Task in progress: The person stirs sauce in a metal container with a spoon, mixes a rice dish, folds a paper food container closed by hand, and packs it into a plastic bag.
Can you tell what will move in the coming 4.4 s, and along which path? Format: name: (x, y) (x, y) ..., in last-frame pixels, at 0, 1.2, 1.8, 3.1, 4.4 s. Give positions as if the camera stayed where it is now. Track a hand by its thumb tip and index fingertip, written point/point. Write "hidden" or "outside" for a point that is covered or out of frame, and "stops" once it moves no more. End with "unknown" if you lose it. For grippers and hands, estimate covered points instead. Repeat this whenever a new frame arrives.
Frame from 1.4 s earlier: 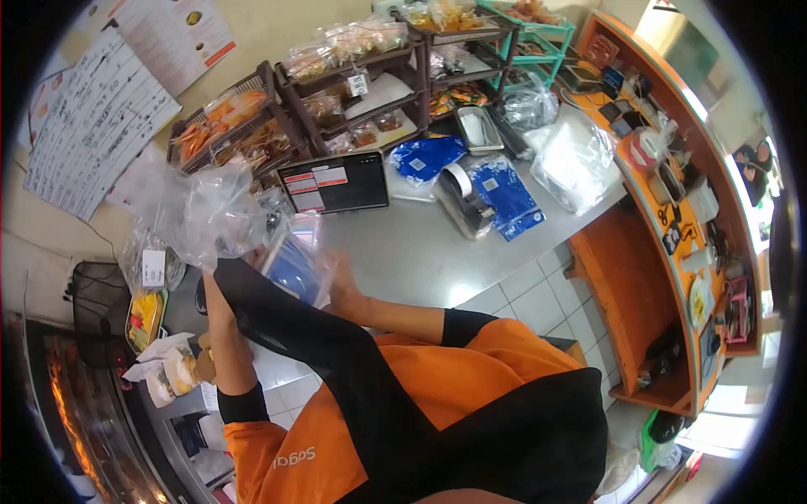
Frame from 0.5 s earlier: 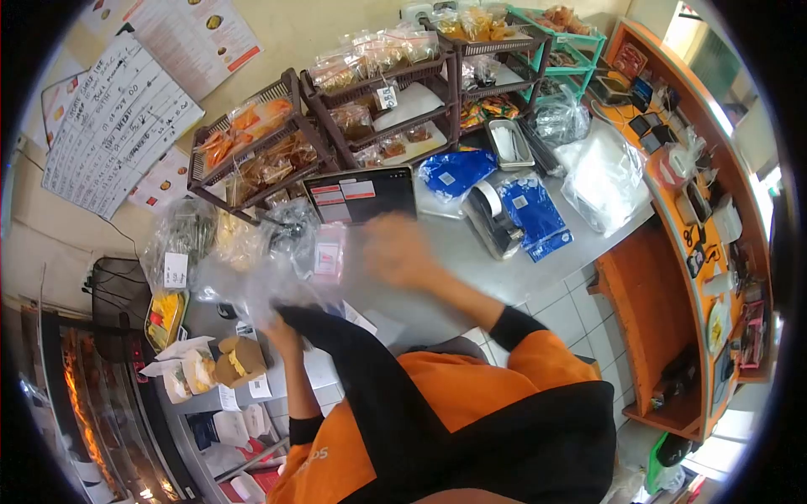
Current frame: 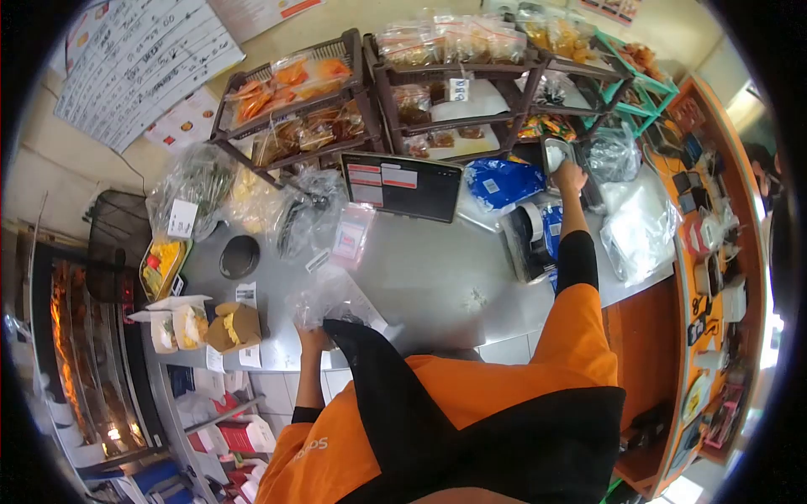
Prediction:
clear plastic bag: (330, 302) (316, 305) (300, 303) (294, 327) (318, 330)
white printed receipt: (363, 302) (363, 302) (363, 302) (363, 302) (374, 317)
left hand: (316, 316)/(310, 301) (288, 318)/(293, 322) (307, 315)/(314, 312) (307, 331)/(306, 318) (346, 413)/(344, 403)
right hand: (560, 169)/(563, 167) (385, 295)/(387, 294) (325, 337)/(328, 331) (320, 320)/(318, 304) (382, 289)/(372, 283)

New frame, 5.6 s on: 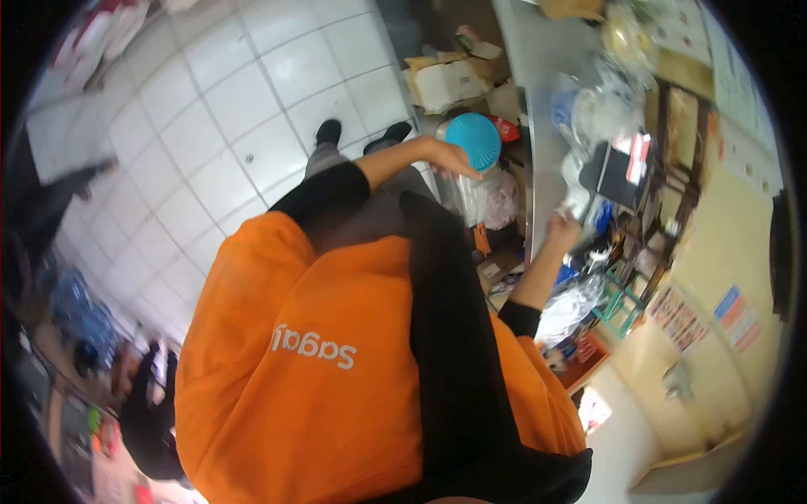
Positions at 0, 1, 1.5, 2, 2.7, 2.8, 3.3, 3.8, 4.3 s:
round blue and white paper bowl: (576, 106) (576, 106) (576, 106) (576, 106) (576, 106) (576, 106) (576, 106) (576, 106) (583, 121)
white printed receipt: (575, 186) (567, 214) (568, 220) (559, 221) (552, 196) (555, 184) (546, 137) (551, 147) (551, 147)
left hand: (474, 180)/(467, 171) (582, 236)/(584, 228) (585, 242)/(586, 231) (572, 244)/(583, 228) (564, 218)/(581, 199) (564, 210)/(581, 188) (539, 160)/(544, 141) (565, 133)/(583, 110) (612, 145)/(610, 134)
right hand: (560, 206)/(559, 205) (587, 267)/(582, 264) (586, 280)/(582, 278) (579, 262)/(574, 256) (606, 204)/(599, 186) (605, 187)/(599, 169) (585, 142)/(594, 170) (533, 191)/(530, 196) (487, 269)/(485, 263)

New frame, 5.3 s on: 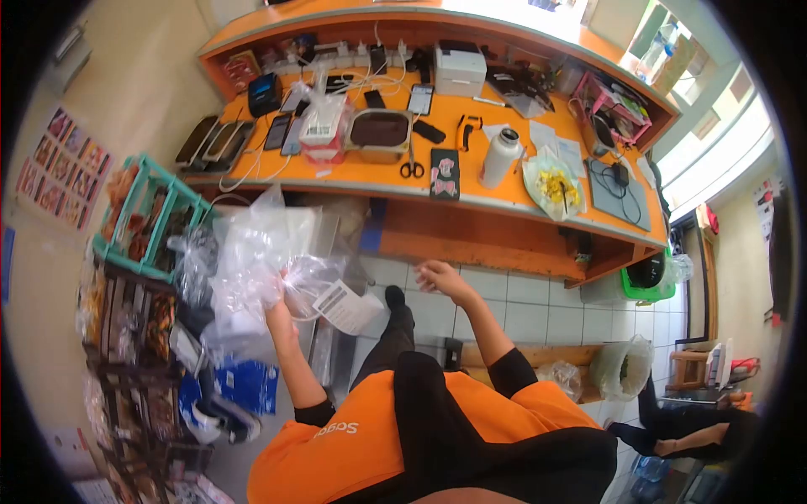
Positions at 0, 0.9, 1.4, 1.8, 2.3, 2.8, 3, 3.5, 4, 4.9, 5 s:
clear plastic bag: (280, 271) (325, 182) (354, 151) (372, 122) stops
round blue and white paper bowl: (306, 287) (344, 193) (364, 165) (374, 133) stops
white printed receipt: (347, 307) (366, 223) (377, 189) (379, 163) (378, 155) stops
square metal sauce container: (378, 134) (388, 130) (422, 132) (428, 124) (423, 103) (422, 107) (425, 109) stops
black sauce spoon: hidden hidden hidden hidden (443, 120) (439, 109) stops
left hand: (276, 279)/(277, 271) (325, 185)/(327, 187) (351, 155)/(345, 156) (369, 118)/(359, 109) (374, 139)/(361, 132) (392, 129)/(398, 136) (395, 134)/(402, 141) (394, 148)/(401, 151) (390, 159)/(394, 160) (398, 144)/(399, 146) (399, 140)/(401, 145)
right hand: (422, 268)/(417, 271) (430, 131)/(425, 129) (460, 113)/(456, 111) (461, 108)/(466, 115) (429, 107)/(437, 109) (426, 95)/(436, 95) (431, 93)/(440, 95) (449, 92)/(455, 95) (447, 80)/(451, 91) stops

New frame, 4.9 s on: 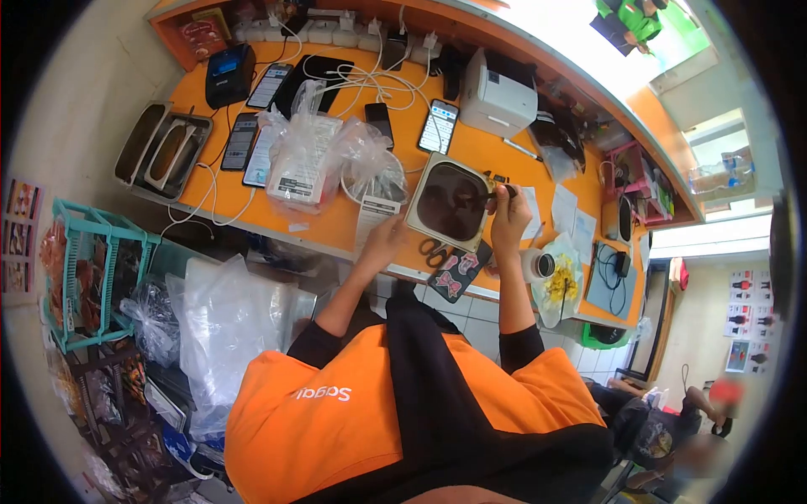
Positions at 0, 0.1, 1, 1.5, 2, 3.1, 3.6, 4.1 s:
black sauce spoon: (484, 197) (479, 198) (471, 176) (432, 222) (407, 229) stops
left hand: (404, 224)/(404, 218) (407, 220)/(408, 218) (410, 218)/(412, 225) (411, 225)/(421, 230) (453, 310)/(450, 314) (535, 286)/(527, 286) (536, 286)/(528, 279) (538, 286)/(534, 286)
right hand: (502, 185)/(498, 189) (503, 179)/(498, 185) (496, 146)/(487, 156) (448, 232)/(453, 225) (572, 309)/(578, 309) (570, 308)/(569, 305) (570, 304)/(564, 303) (573, 295)/(567, 296)

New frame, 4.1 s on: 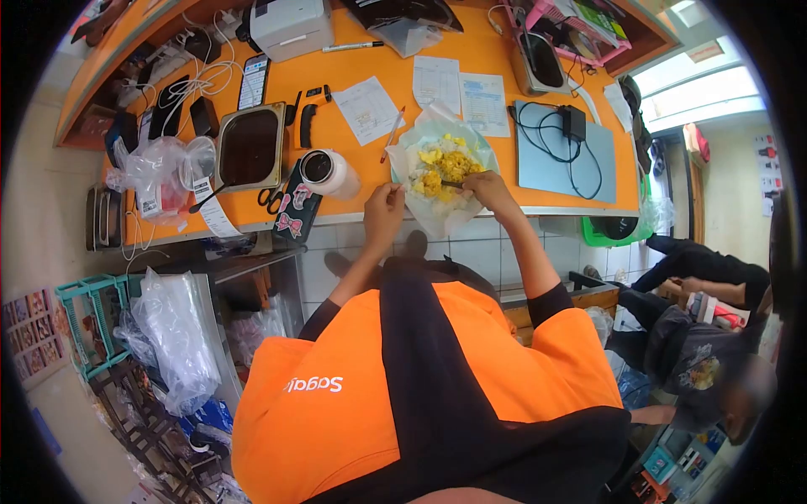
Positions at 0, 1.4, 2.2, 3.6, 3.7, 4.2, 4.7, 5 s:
black plastic eating spoon: (455, 185) (527, 194) (541, 177) (443, 156) (445, 160) (462, 165) (493, 130) (558, 107)
left hand: (401, 189)/(399, 190) (391, 197)/(390, 192) (392, 193)/(391, 188) (398, 201)/(398, 183) (397, 203)/(388, 182) (395, 200)/(383, 181) (392, 197)/(388, 184) (392, 194)/(388, 189)
right hand: (464, 184)/(462, 189) (563, 132)/(561, 137) (539, 137)/(530, 132) (455, 155)/(455, 158) (460, 159)/(458, 162) (483, 162)/(478, 168) (523, 117)/(523, 132) (580, 68)/(578, 85)

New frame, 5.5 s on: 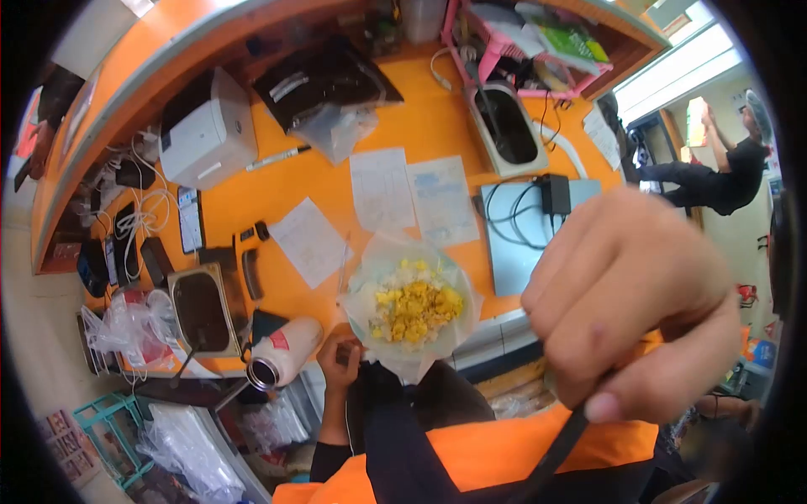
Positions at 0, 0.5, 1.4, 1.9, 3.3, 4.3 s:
black plastic eating spoon: (561, 447) (414, 305) hidden hidden hidden hidden
left hand: (356, 342)/(352, 336) (359, 369)/(353, 364) outside (430, 494)/(435, 488) outside outside
right hand: (607, 404)/(600, 383) (443, 279)/(455, 275) outside outside outside outside

